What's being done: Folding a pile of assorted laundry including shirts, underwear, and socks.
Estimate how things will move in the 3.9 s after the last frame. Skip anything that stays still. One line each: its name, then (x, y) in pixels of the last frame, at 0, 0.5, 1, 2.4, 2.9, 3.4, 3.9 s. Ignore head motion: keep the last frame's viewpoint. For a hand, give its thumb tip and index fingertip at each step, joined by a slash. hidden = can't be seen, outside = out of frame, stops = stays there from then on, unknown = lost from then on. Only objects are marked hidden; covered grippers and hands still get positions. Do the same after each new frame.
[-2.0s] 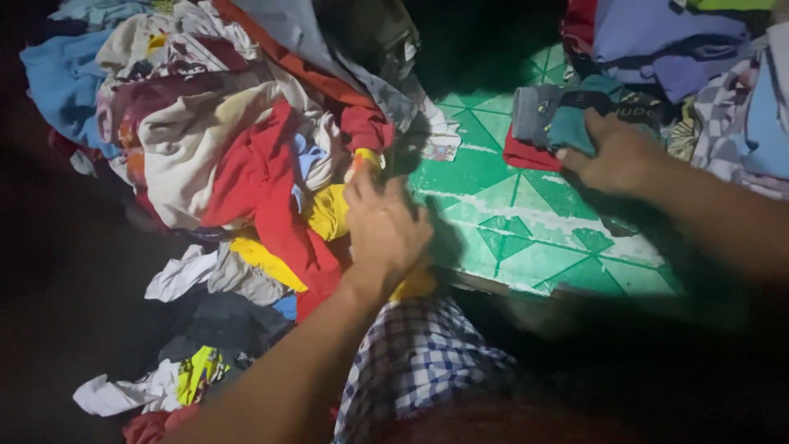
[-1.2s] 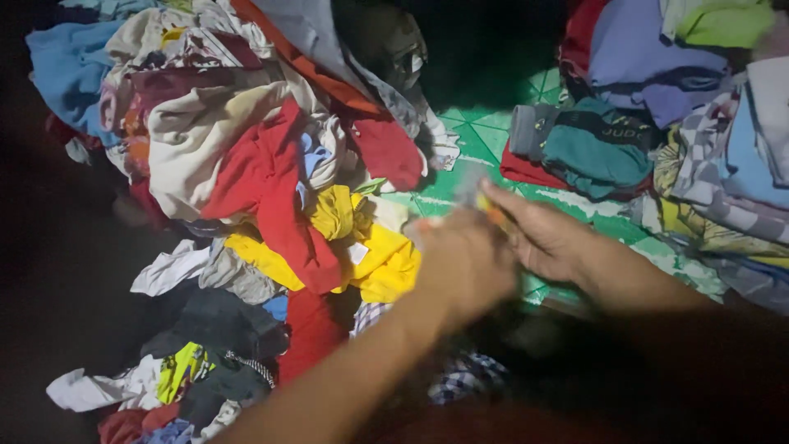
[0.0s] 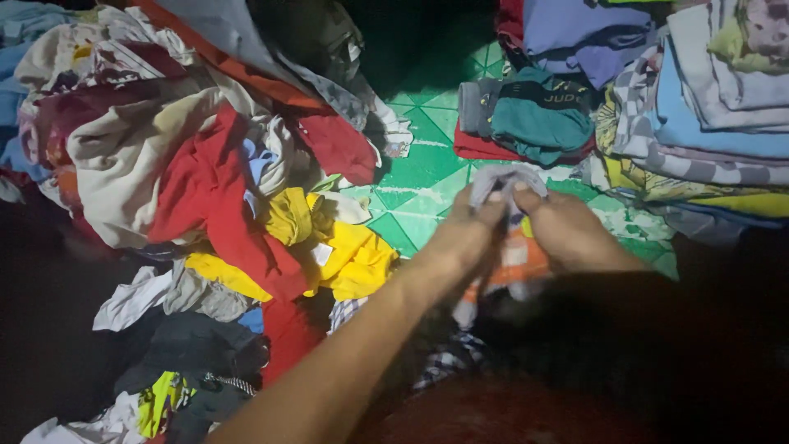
grey and orange knit hat: (508, 234) (504, 231) (565, 119) (517, 125) (539, 129) stops
small red shirt: (216, 191) (216, 191) (216, 191) (187, 199) (220, 184) (389, 156) (459, 180)
left hand: (499, 196)/(479, 188) (453, 153)/(515, 174) (497, 238)/(487, 246) (293, 188)/(256, 173) (266, 180)/(248, 172) (366, 71)/(386, 68) (359, 64)/(390, 42)
right hand: (518, 190)/(506, 209) (480, 188)/(472, 175) (582, 106)/(589, 87) (488, 152)/(522, 120) (438, 186)/(452, 175) (423, 140)/(403, 161) (536, 86)/(466, 78)

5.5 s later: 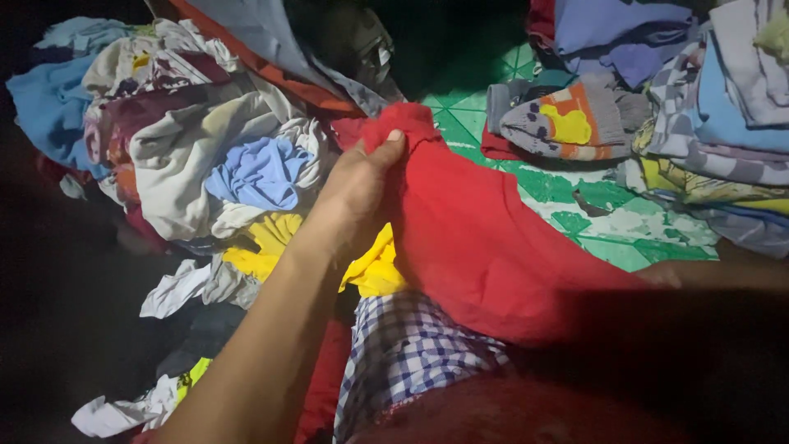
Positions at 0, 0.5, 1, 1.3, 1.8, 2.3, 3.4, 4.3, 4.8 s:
small red shirt: (481, 241) (553, 235) (569, 221) (540, 229) (529, 225) (529, 221) (553, 112) (513, 228) (493, 216)
left hand: (399, 133)/(422, 138) (396, 127)/(408, 126) (381, 140)/(416, 148) (379, 145)/(406, 158) (470, 233)/(455, 248) (446, 197)/(473, 208) (347, 62)/(359, 73) (407, 199)/(398, 177) (474, 245)/(459, 179)

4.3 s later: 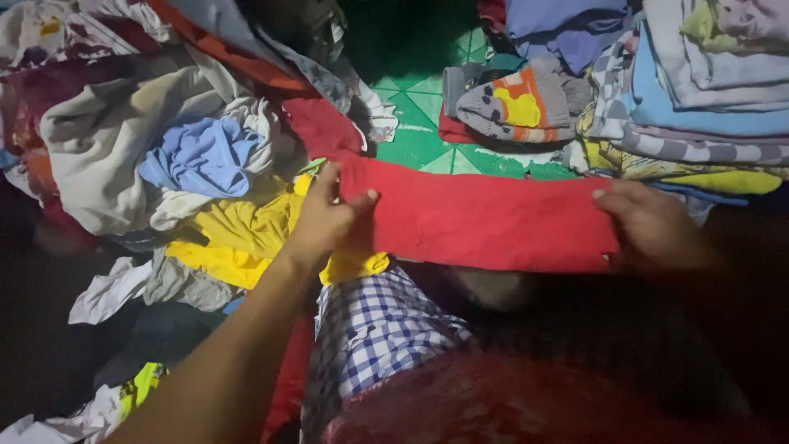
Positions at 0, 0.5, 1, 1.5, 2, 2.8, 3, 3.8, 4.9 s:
small red shirt: (481, 220) (462, 208) (474, 212) (475, 209) (485, 201) (563, 117) (626, 56) (524, 66) (523, 65)
left hand: (374, 193)/(363, 170) (444, 239)/(427, 172) (451, 260)/(433, 191) (453, 236)/(435, 191) (478, 180)/(479, 177) (500, 118)/(525, 132) (513, 192)/(483, 174) (487, 232)/(470, 210) (431, 211)/(421, 199)
right hand: (600, 203)/(602, 209) (481, 208)/(492, 157) (484, 267)/(502, 198) (491, 254)/(515, 203) (478, 219)/(470, 191) (589, 93)/(555, 92) (670, 7)/(632, 24) (478, 133)/(504, 50) (477, 131)/(503, 44)

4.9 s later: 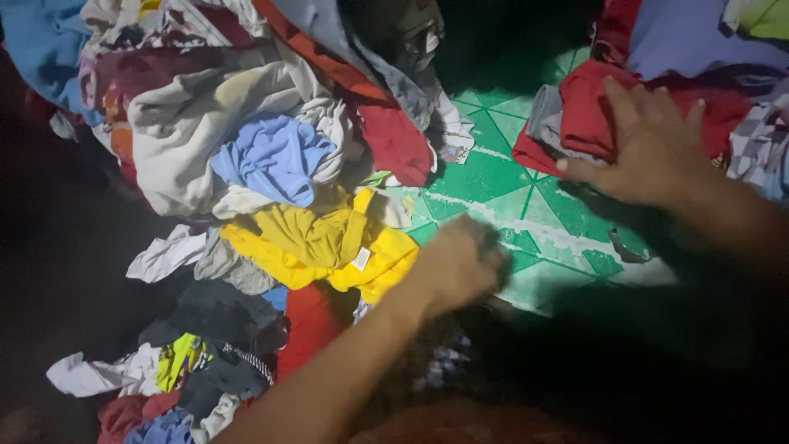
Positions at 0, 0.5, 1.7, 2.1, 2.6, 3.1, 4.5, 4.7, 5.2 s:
small red shirt: (635, 113) (659, 130) stops
light blue tank top: (271, 157) (268, 162) (413, 229) (486, 269) (517, 287) (533, 282) (627, 270) (564, 268) (551, 263)
left hand: (498, 252)/(486, 234) (327, 212)/(309, 178) (596, 314)/(598, 302) (633, 393)/(649, 371) (408, 210)/(387, 195) (425, 221)/(410, 221) (462, 183)/(469, 172) (463, 158)/(465, 164) (453, 232)/(441, 237)
right hand: (563, 174)/(614, 85) (497, 267)/(529, 200) (565, 243)/(516, 254) (560, 270)/(532, 297) (634, 250)/(592, 254) (665, 258)/(645, 255) outside/(721, 196) (724, 221)/(679, 222) (635, 272)/(634, 277)

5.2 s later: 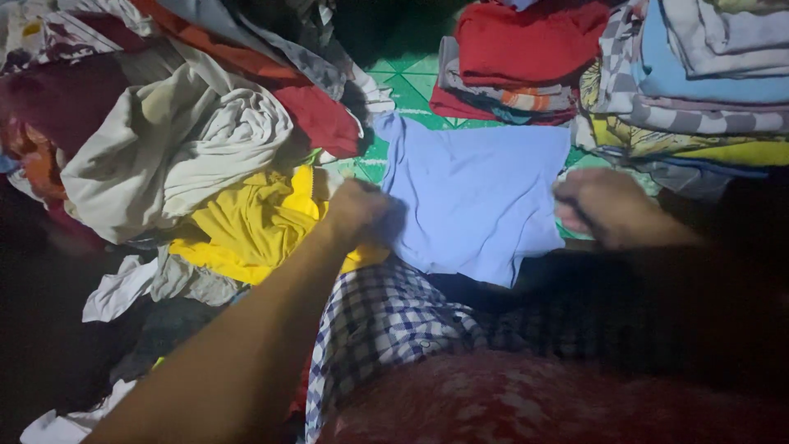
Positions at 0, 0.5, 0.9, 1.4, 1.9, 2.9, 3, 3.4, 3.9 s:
light blue tank top: (475, 197) (466, 204) (467, 144) (471, 96) (469, 109) (484, 188) (480, 182) (495, 183) (483, 186)
left hand: (390, 199)/(382, 208) (395, 197)/(384, 215) (321, 92)/(337, 94) (303, 81)/(298, 34) (302, 93)/(291, 87) (469, 98)/(468, 135) (461, 92)/(465, 121) (468, 148)/(467, 89) (485, 97)/(463, 141)
right hand: (555, 188)/(557, 194) (537, 220)/(562, 244) (629, 80)/(616, 58) (653, 48)/(648, 12) (669, 39)/(673, 45) (488, 105)/(496, 100) (485, 107)/(495, 103) (506, 129)/(494, 102) (506, 102)/(482, 120)

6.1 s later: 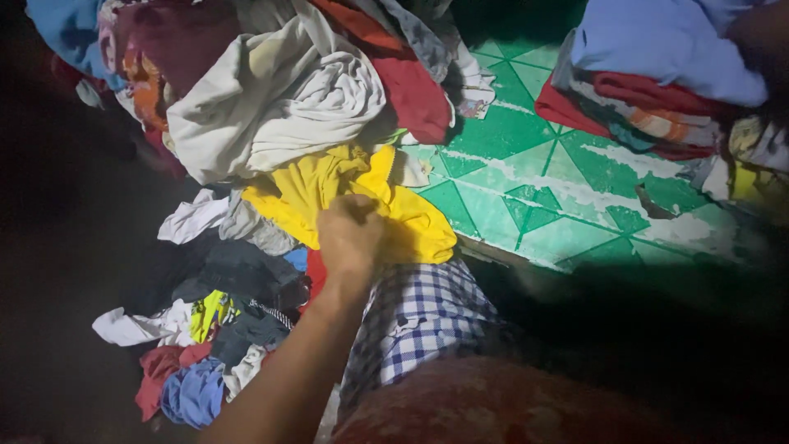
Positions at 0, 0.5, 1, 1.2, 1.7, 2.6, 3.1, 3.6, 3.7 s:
light blue tank top: hidden (641, 26) (616, 31) (594, 33) (705, 48) stops
mustard yellow garment: (320, 180) (321, 180) (309, 180) (316, 177) (325, 175) (399, 182) (555, 210) (781, 143) (742, 226)
left hand: (371, 211)/(364, 204) (346, 204)/(331, 211) (347, 194)/(333, 197) (353, 195)/(340, 200) (390, 179)/(373, 184) (522, 169)/(499, 156) (679, 241)/(690, 102) (724, 174)/(760, 41) (714, 190)/(755, 56)

